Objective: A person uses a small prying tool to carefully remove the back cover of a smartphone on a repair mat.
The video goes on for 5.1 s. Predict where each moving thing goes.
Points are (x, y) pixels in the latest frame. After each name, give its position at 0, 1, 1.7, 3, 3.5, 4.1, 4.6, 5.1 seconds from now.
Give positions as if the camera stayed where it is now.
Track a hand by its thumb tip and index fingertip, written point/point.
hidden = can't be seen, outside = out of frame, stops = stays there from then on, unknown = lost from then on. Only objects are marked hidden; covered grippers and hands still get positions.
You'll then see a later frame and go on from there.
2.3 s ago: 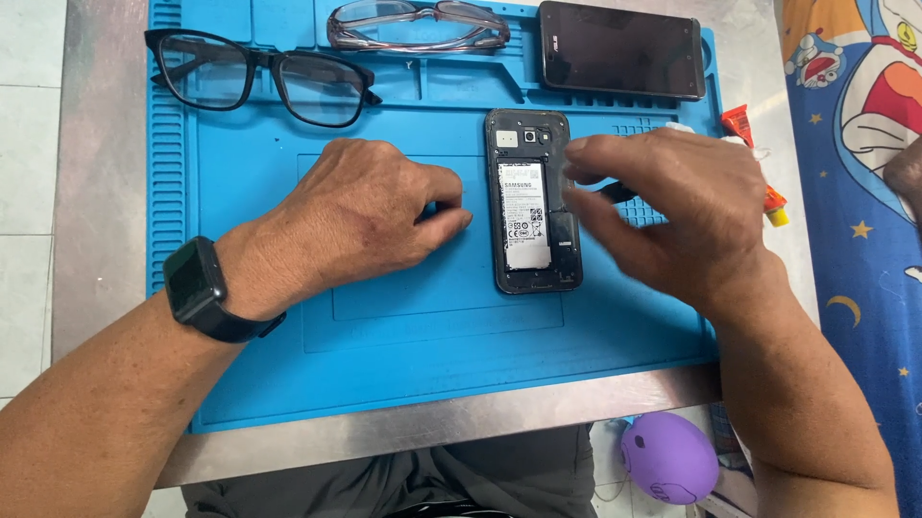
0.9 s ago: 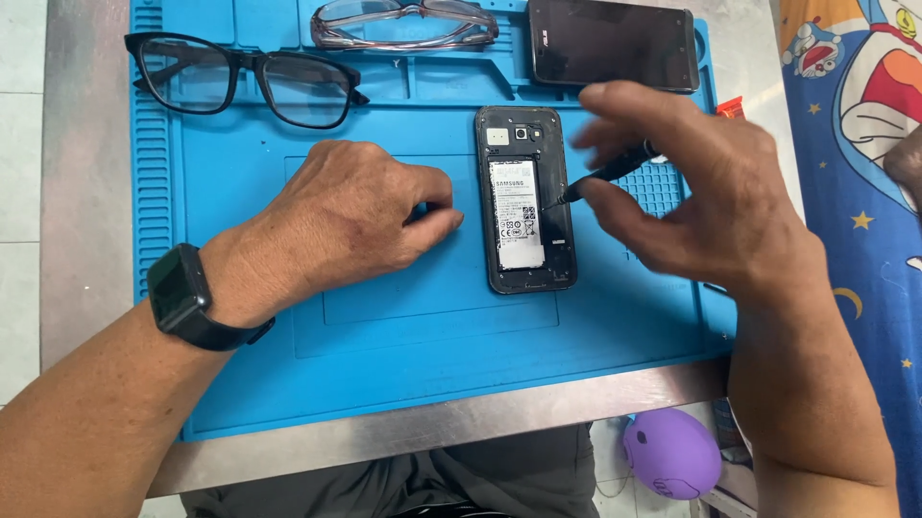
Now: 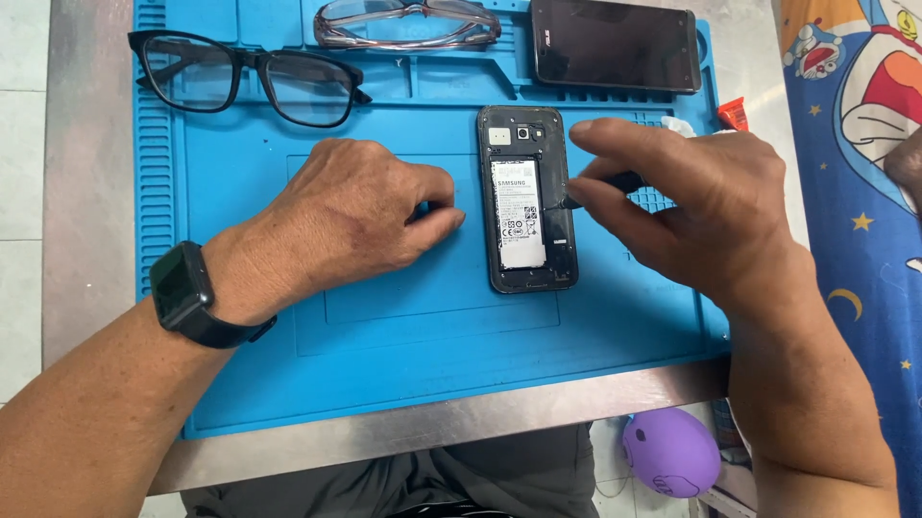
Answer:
black precision screwdriver: (612, 186) (606, 192) (611, 180) (608, 187) (619, 176) (623, 185) (633, 169) (630, 160)
right hand: (575, 182)/(590, 133) (604, 195)/(581, 173) (596, 179)/(598, 146) (597, 189)/(586, 122) (584, 181)/(611, 130) (576, 207)/(611, 167) (623, 133)/(636, 78) (631, 114)/(639, 75)

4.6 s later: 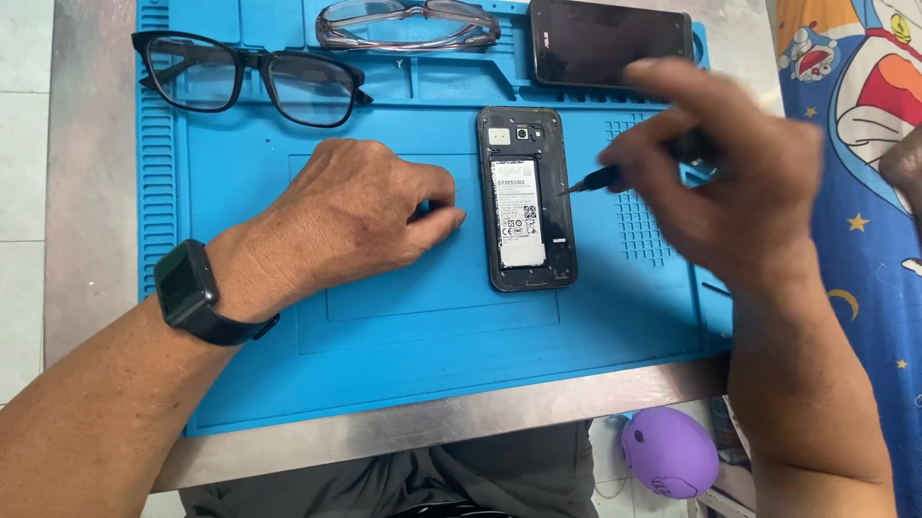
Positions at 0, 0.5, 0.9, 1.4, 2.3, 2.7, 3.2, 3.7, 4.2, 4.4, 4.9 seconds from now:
black precision screwdriver: (631, 168) (628, 160) (626, 158) (624, 156) (642, 153) (632, 155) stops
left hand: (453, 213)/(434, 218) (455, 214)/(431, 220) (454, 213)/(427, 221) (453, 211)/(435, 217) (454, 211)/(424, 224) (453, 212)/(427, 221) (454, 213)/(435, 215) (456, 213)/(435, 217) (456, 213)/(428, 223) (456, 215)/(437, 220) (442, 190)/(461, 165)
right hand: (621, 132)/(635, 78) (629, 114)/(637, 75) (626, 118)/(627, 74) (617, 157)/(618, 71) (621, 148)/(665, 136) (599, 146)/(621, 100) (607, 159)/(614, 90) (627, 154)/(613, 82) (603, 138)/(626, 101) (615, 143)/(629, 102) (612, 144)/(620, 80)

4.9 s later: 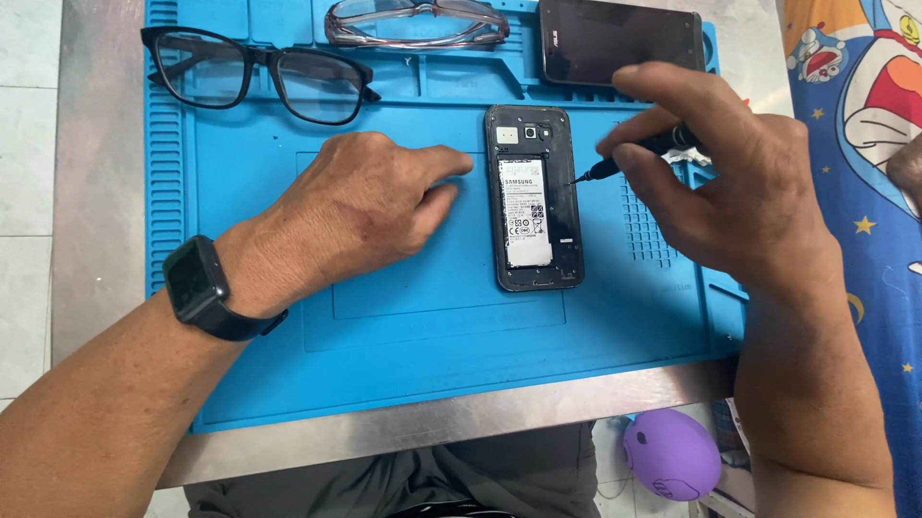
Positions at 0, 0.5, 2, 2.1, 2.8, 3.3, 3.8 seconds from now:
left hand: (448, 190)/(468, 165) (434, 191)/(395, 217) (418, 183)/(401, 188) (436, 181)/(392, 201) (447, 185)/(407, 196) (449, 181)/(411, 185) (467, 191)/(432, 155)
right hand: (621, 145)/(630, 81) (635, 141)/(634, 89) (622, 139)/(642, 71) (627, 146)/(632, 77) (622, 121)/(655, 78) (646, 150)/(621, 100) (646, 176)/(609, 113)

